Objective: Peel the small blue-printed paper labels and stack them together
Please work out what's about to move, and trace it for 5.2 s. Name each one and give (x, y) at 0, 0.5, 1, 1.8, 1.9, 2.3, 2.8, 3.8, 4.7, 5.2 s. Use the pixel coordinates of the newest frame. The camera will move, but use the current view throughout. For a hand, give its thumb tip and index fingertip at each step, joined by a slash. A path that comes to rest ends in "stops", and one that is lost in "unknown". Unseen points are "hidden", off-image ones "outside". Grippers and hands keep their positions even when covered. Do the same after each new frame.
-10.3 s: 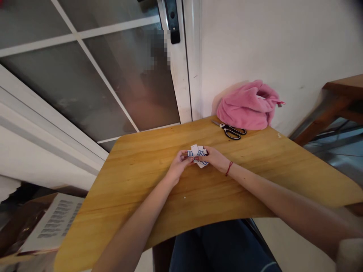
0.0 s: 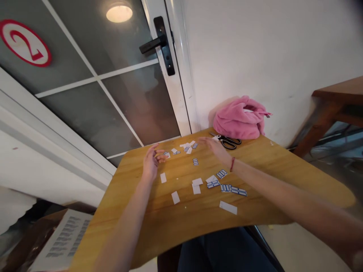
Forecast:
bunch of small blue-printed paper labels: (200, 175) (196, 173) (193, 161) (193, 163) (194, 164) (195, 167) (199, 177) (196, 178) (196, 177) (193, 188)
left hand: (153, 148)/(158, 143) (177, 195)/(172, 176) (178, 153)/(172, 148) (193, 151)/(189, 144) (197, 155)/(193, 146) (195, 186)/(192, 162) (200, 191)/(190, 166) (203, 192)/(192, 163) (201, 179)/(200, 173) (202, 177)/(199, 176)
right hand: (206, 138)/(198, 140) (223, 209)/(212, 183) (197, 148)/(200, 138) (203, 148)/(205, 141) (201, 152)/(200, 146) (190, 153)/(188, 148) (200, 168)/(196, 158) (197, 154)/(190, 153) (201, 152)/(197, 155) (200, 152)/(197, 155)

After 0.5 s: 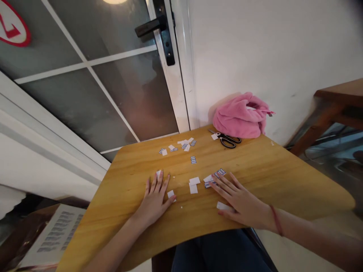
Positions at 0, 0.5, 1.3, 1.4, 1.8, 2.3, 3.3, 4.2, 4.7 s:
bunch of small blue-printed paper labels: (195, 172) (191, 159) (191, 161) (192, 163) (194, 166) (197, 176) (193, 178) (194, 177) (190, 187)
left hand: (174, 194)/(169, 174) (176, 150)/(169, 144) (192, 149)/(187, 141) (195, 153)/(191, 144) (192, 186)/(191, 161) (197, 191)/(188, 165) (200, 191)/(190, 162) (199, 179)/(198, 172) (200, 177)/(197, 175)
right hand: (220, 210)/(210, 183) (195, 145)/(199, 136) (201, 146)/(204, 139) (199, 150)/(199, 144) (188, 151)/(186, 145) (199, 167)/(194, 156) (195, 152)/(188, 150) (200, 150)/(196, 153) (199, 150)/(196, 153)

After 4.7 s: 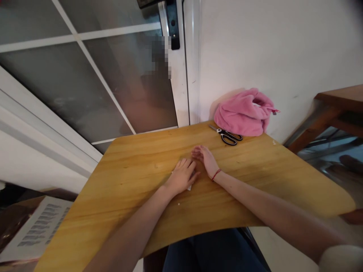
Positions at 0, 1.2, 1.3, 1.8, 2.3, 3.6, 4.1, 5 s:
bunch of small blue-printed paper labels: (189, 184) (190, 181) (190, 181) (181, 176) (194, 180) (197, 145) (176, 152) (184, 161)
left hand: (200, 173)/(196, 171) (197, 172)/(194, 172) (197, 173)/(194, 172) (180, 157)/(180, 170) (194, 164)/(196, 170) (158, 150)/(158, 148) (139, 147)/(138, 146) (153, 148)/(153, 145)
right hand: (200, 145)/(196, 149) (197, 147)/(195, 150) (197, 147)/(195, 150) (192, 152)/(187, 156) (183, 174)/(182, 171) (187, 137)/(188, 136) (167, 142)/(164, 138) (202, 151)/(199, 145)

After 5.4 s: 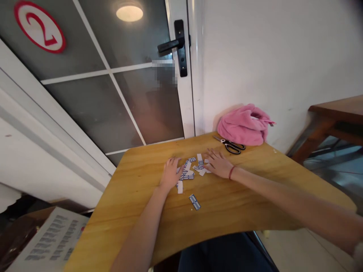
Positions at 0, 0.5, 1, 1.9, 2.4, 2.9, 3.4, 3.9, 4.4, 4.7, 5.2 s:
bunch of small blue-printed paper labels: (191, 169) (186, 171) (194, 164) (179, 166) (180, 162) (178, 163) (210, 169) (185, 180) (215, 176) (210, 172) (193, 184)
left hand: (185, 166)/(184, 160) (155, 157)/(157, 158) (155, 157)/(157, 158) (139, 156)/(141, 156) (143, 156)/(141, 156) (165, 160)/(163, 155) (206, 182)/(204, 170) (184, 201)/(174, 177) unknown
right hand: (204, 166)/(204, 154) (164, 197)/(161, 179) (210, 165)/(207, 156) (182, 172)/(179, 162) (176, 165)/(181, 153) (203, 171)/(202, 160) (208, 160)/(212, 150) (195, 186)/(188, 175) (229, 235)/(216, 206) (213, 210)/(204, 188) (197, 210)/(191, 189)

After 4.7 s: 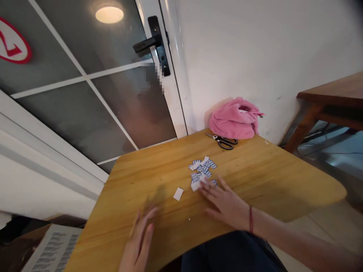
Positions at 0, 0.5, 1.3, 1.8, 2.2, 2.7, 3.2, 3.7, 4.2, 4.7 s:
bunch of small blue-printed paper labels: (202, 172) (186, 186) (202, 179) (188, 180) (188, 180) (188, 180) (203, 185) (204, 189) (191, 194) (208, 187)
left hand: (153, 225)/(158, 207) (177, 228)/(174, 205) (199, 214)/(201, 195) (246, 253)/(242, 221) (186, 211)/(184, 191) (177, 204)/(178, 187) (201, 182)/(202, 170) (193, 199)/(189, 185) (173, 220)/(165, 200) (205, 202)/(193, 185)
right hand: (207, 212)/(197, 190) (190, 214)/(183, 192) (218, 191)/(217, 175) (229, 175)/(219, 172) (221, 205)/(220, 191) (214, 208)/(206, 191) (227, 217)/(215, 210) (232, 202)/(220, 189) (207, 215)/(194, 195) (218, 208)/(219, 186)

